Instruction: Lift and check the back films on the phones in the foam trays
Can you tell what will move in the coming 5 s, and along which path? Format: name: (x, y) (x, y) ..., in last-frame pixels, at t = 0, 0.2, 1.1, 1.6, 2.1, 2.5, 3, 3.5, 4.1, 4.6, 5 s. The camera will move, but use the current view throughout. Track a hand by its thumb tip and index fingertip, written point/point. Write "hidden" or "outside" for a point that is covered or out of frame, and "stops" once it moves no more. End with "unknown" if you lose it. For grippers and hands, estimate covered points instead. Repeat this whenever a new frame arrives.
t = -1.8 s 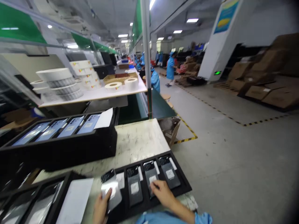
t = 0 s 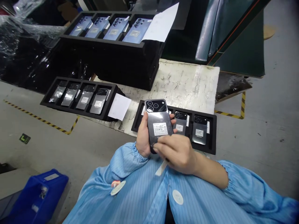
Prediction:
dark gray phone with clear film: (159, 125) (163, 129) (168, 137) (166, 135) (166, 137) (167, 142) (168, 143) (168, 144) (160, 129) (144, 118) (148, 117)
thin black pry tool: (162, 168) (167, 152) (185, 96) (181, 126) (176, 164) (173, 171) (175, 175) (176, 176) (171, 135) (170, 123) (169, 120)
left hand: (147, 111)/(173, 116) (149, 112)/(171, 115) (172, 135)/(182, 129) (167, 122)/(173, 126) (168, 124)/(170, 126) (168, 127)/(170, 129) (170, 130)/(172, 132) (170, 130)/(172, 132) (161, 120)/(161, 121) (141, 119)/(144, 112) (146, 123)/(146, 114)
right hand: (159, 147)/(159, 149) (176, 113)/(176, 118) (173, 101)/(176, 107) (192, 129)/(199, 139) (179, 151)/(172, 144) (175, 158)/(170, 150) (177, 159)/(170, 152) (179, 159)/(172, 153) (193, 126)/(186, 125) (170, 128)/(168, 128) (163, 123)/(165, 124)

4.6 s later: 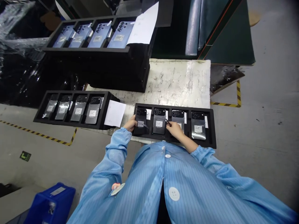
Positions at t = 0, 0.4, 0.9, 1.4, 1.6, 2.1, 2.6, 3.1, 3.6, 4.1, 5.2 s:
dark gray phone with clear film: (159, 121) (158, 121) (152, 123) (156, 124) (162, 134) (166, 141) (166, 138) (158, 123) (163, 121) hidden hidden
dark gray phone with clear film: (178, 119) (178, 119) (178, 119) (178, 119) (178, 119) (178, 119) (178, 119) (178, 119) (179, 123) (171, 123) (177, 142)
thin black pry tool: (168, 123) (166, 120) (165, 129) (162, 156) (166, 136) (175, 93) (176, 94) (195, 117) (186, 127) hidden (194, 92)
left hand: (138, 123)/(140, 115) (144, 126)/(143, 117) (146, 111)/(165, 114) (142, 110)/(168, 111) (144, 115)/(172, 117) (152, 121)/(178, 125) (149, 119)/(178, 124) (158, 125)/(161, 118) (163, 126)/(158, 113) (161, 107)/(181, 111) (159, 117)/(189, 124)
right hand: (168, 127)/(166, 128) (161, 123)/(163, 124) (158, 139)/(162, 128) (160, 140)/(160, 140) (169, 108)/(170, 113) (165, 98)/(169, 103) (166, 98)/(170, 103) (187, 119)/(187, 125) (180, 129)/(181, 129) (176, 141)/(179, 128) (180, 99)/(184, 105)

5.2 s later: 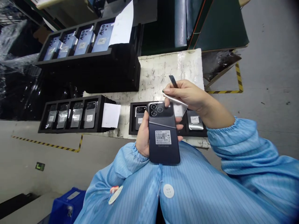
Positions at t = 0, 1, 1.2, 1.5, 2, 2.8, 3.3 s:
dark gray phone with clear film: (163, 133) (178, 119) (178, 118) (178, 116) (179, 112) stops
dark gray phone with clear film: (194, 120) (194, 117) (194, 116) (184, 116) (163, 110) (174, 129) (195, 118)
thin black pry tool: (173, 82) (201, 121) (202, 120) (200, 118) (172, 150) (195, 69) (239, 124)
left hand: (146, 112)/(175, 115) (178, 122)/(175, 111) (178, 121)/(170, 108) (180, 109)/(187, 110) (149, 96)/(174, 99) (154, 105)/(186, 113) (195, 112)/(194, 111)
right hand: (161, 91)/(167, 96) (194, 123)/(202, 121) (196, 121)/(199, 122) (190, 119)/(187, 119) (169, 130)/(167, 130) (179, 83)/(176, 97) (231, 121)/(227, 126)

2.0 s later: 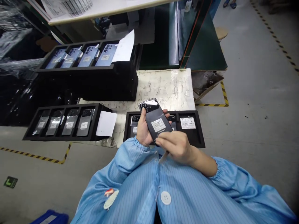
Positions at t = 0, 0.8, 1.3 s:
dark gray phone with clear film: (156, 121) (165, 138) (185, 129)
thin black pry tool: (164, 157) (182, 90) (224, 135)
left hand: (144, 107)/(166, 111) (149, 116)/(176, 124) (186, 123)/(185, 122)
right hand: (162, 139)/(159, 139) (169, 100)/(168, 110) (216, 132)/(214, 137)

